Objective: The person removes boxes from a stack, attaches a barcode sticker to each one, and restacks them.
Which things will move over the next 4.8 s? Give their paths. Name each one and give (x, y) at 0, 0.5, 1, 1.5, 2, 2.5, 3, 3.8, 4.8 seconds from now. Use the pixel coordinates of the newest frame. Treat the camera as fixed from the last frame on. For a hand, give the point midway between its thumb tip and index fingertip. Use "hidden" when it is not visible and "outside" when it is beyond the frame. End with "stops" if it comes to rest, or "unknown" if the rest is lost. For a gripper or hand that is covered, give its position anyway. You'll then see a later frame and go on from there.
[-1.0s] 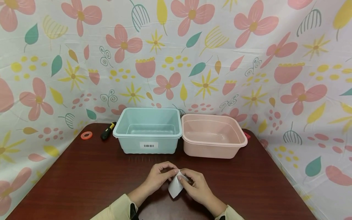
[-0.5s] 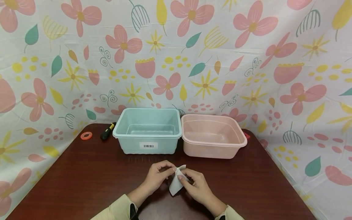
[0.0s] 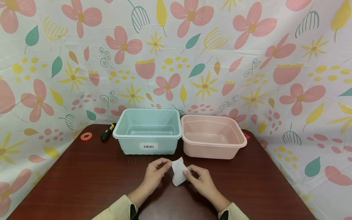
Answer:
white barcode sticker: (176, 169) (176, 163) (174, 165) (175, 166) (174, 171) (176, 170) (189, 174) (203, 168) (213, 159)
white sticker backing paper: (179, 172) (188, 166) (193, 167) (169, 173) (172, 164) stops
left hand: (177, 163) (175, 161) (172, 158) (172, 159) (173, 160) (174, 161) (183, 167) (204, 168) (211, 158)
right hand: (189, 173) (200, 170) (203, 168) (181, 170) (182, 173) (186, 170) (200, 171) (217, 168) (228, 159)

